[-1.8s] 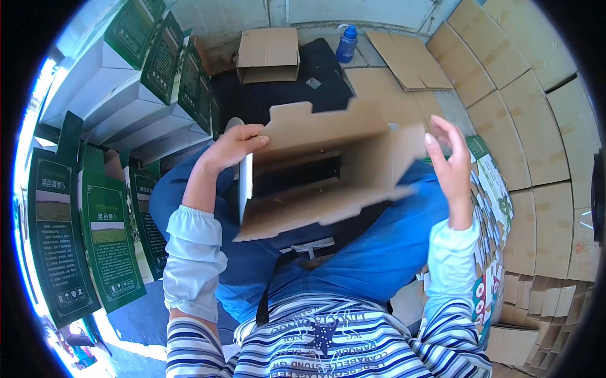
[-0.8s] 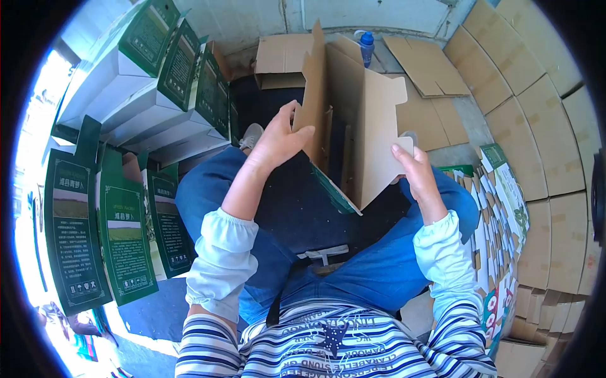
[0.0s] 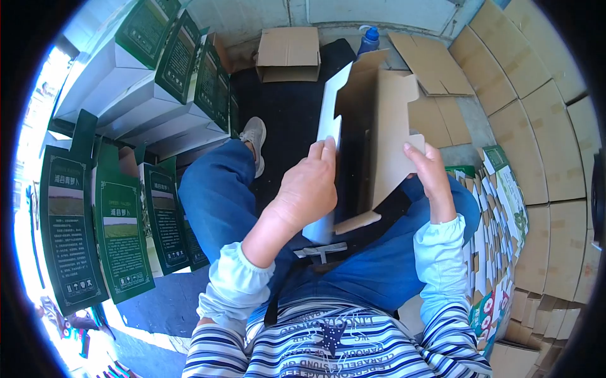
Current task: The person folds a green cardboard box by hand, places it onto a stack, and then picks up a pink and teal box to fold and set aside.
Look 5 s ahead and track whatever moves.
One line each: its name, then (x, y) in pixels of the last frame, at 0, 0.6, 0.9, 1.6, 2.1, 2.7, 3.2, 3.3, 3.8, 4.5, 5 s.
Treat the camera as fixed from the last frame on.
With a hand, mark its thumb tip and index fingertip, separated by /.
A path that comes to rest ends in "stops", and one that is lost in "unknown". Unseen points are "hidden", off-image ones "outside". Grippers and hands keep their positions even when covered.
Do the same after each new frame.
green and white cardboard gift box: (365, 146) (355, 159) (371, 164) (387, 155) (378, 162) (373, 165) (369, 148) (358, 150) (340, 148) (336, 152) (333, 153)
left hand: (322, 180)/(328, 145) (349, 184)/(344, 144) (364, 176)/(358, 139) (385, 212)/(372, 184) (389, 231)/(389, 198) (415, 233)/(405, 200) (362, 212)/(367, 186) (339, 206)/(346, 183) (307, 178)/(293, 156) (324, 190)/(316, 170) (300, 176)/(280, 156)
right hand: (404, 147)/(399, 147) (384, 193)/(391, 173) (396, 244)/(403, 227) (394, 207)/(400, 189) (393, 106)/(389, 87) (400, 108)/(391, 104) (427, 122)/(424, 118) (421, 130)/(420, 132) (394, 140)/(401, 118) (378, 168)/(369, 144) (390, 130)/(397, 114)

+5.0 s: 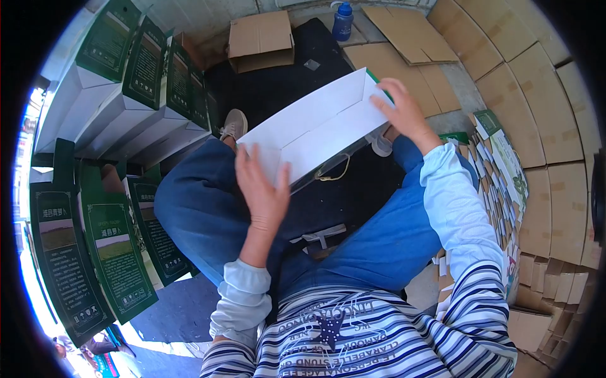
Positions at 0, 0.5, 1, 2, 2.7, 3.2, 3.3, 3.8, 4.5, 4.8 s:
green and white cardboard gift box: (314, 134) (331, 156) (323, 115) (317, 153) (316, 156) (318, 158) (318, 159) (316, 158) (313, 161) (315, 166)
left hand: (282, 164)/(258, 145) (245, 156)/(268, 160) (225, 151)/(239, 144) (232, 160)/(243, 156) (255, 171)/(252, 171) (254, 169)/(251, 171) (253, 167)/(251, 167) (253, 169)/(246, 160) (262, 181)/(249, 173) (270, 197)/(258, 175)
right hand: (373, 103)/(378, 85) (392, 90)/(385, 103) (413, 90)/(400, 99) (385, 111)/(381, 120) (374, 128)/(373, 122) (372, 113)/(376, 102) (373, 120)/(374, 107) (377, 136)/(371, 115) (374, 140)/(367, 124) (373, 136)/(366, 125)

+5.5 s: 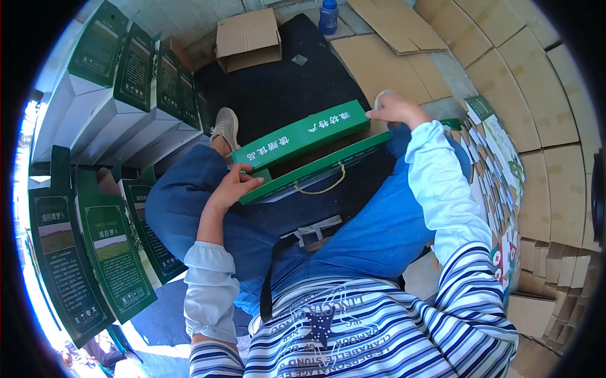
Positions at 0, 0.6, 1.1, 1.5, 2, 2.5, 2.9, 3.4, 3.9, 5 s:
green and white cardboard gift box: (308, 153) (307, 154) (302, 154) (299, 152) (304, 153) (299, 152) (304, 151) (312, 149) (313, 147) (336, 153)
stack of green gift boxes: (110, 249) (110, 249) (110, 249) (110, 249) (110, 249) (110, 249) (111, 251) (129, 253) (125, 256) (112, 252)
left hand: (261, 181)/(252, 170) (251, 165)/(251, 168) (230, 168)/(250, 175) (242, 165)/(241, 167) (258, 176)/(243, 166) (237, 177)/(218, 163) (177, 217)/(174, 208) (206, 211)/(200, 203) (188, 224)/(185, 211) (162, 215)/(154, 210)
right hand: (363, 116)/(377, 118) (359, 122)/(360, 131) (373, 149)/(365, 125) (368, 143)/(363, 117) (363, 131)/(364, 121) (361, 131)/(362, 116) (360, 130)/(362, 118) (368, 131)/(367, 115) (367, 130)/(365, 116) (377, 146)/(376, 137)

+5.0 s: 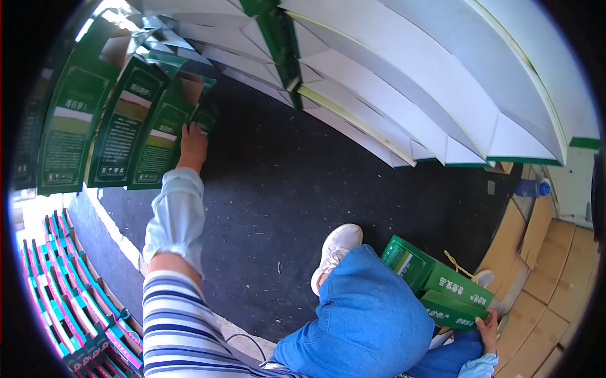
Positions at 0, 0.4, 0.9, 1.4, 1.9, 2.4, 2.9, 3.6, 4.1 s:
green and white cardboard gift box: (437, 285) (441, 290) (514, 265) hidden (260, 230) (263, 192) (252, 178) (264, 205) (243, 240)
stack of green gift boxes: (121, 123) (120, 109) stops
left hand: (206, 150)/(206, 136) (383, 274)/(391, 252) (473, 283)/(491, 227) unknown
right hand: (478, 321)/(487, 309) (484, 320)/(486, 313) (524, 315)/(525, 305) unknown

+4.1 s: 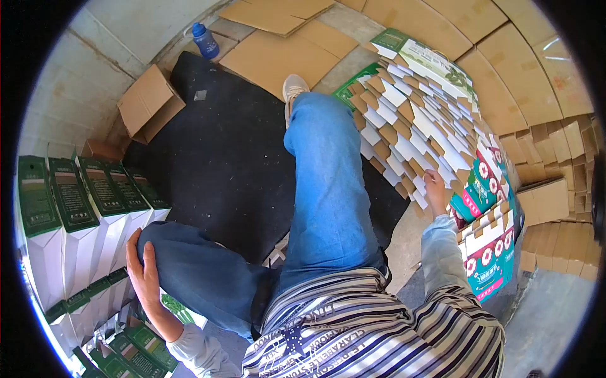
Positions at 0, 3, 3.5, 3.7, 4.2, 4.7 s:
pink and teal cardboard box: (490, 257) (509, 270) (510, 260) (508, 261) (592, 151) (580, 285)
right hand: (425, 175)/(425, 172) (474, 246)/(471, 246) (496, 253)/(490, 249) (510, 248)/(514, 247) (545, 205)/(546, 189) (525, 182)/(512, 154)

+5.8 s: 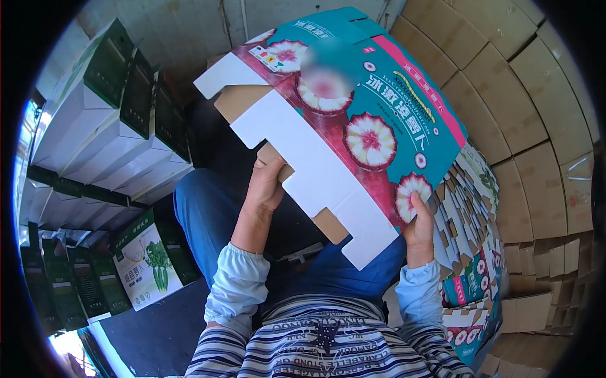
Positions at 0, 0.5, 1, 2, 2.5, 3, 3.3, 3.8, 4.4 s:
pink and teal cardboard box: (341, 128) (292, 113) (315, 150) (342, 154) (360, 173) (383, 148) (384, 144) (384, 144) (381, 157)
left hand: (288, 153)/(288, 140) (278, 139)/(281, 129) (277, 165)/(279, 160) (302, 147)/(309, 146) (393, 218)/(385, 176) (296, 131)/(304, 138) (306, 131)/(311, 131) (285, 113)/(311, 128) (299, 106)/(325, 121)
right hand: (415, 193)/(410, 179) (401, 203)/(400, 204) (354, 130)/(354, 113) (371, 130)/(366, 125) (396, 159)/(395, 149) (479, 193)/(473, 179) (481, 202)/(480, 190) (481, 201)/(481, 190) (471, 200)/(471, 191)

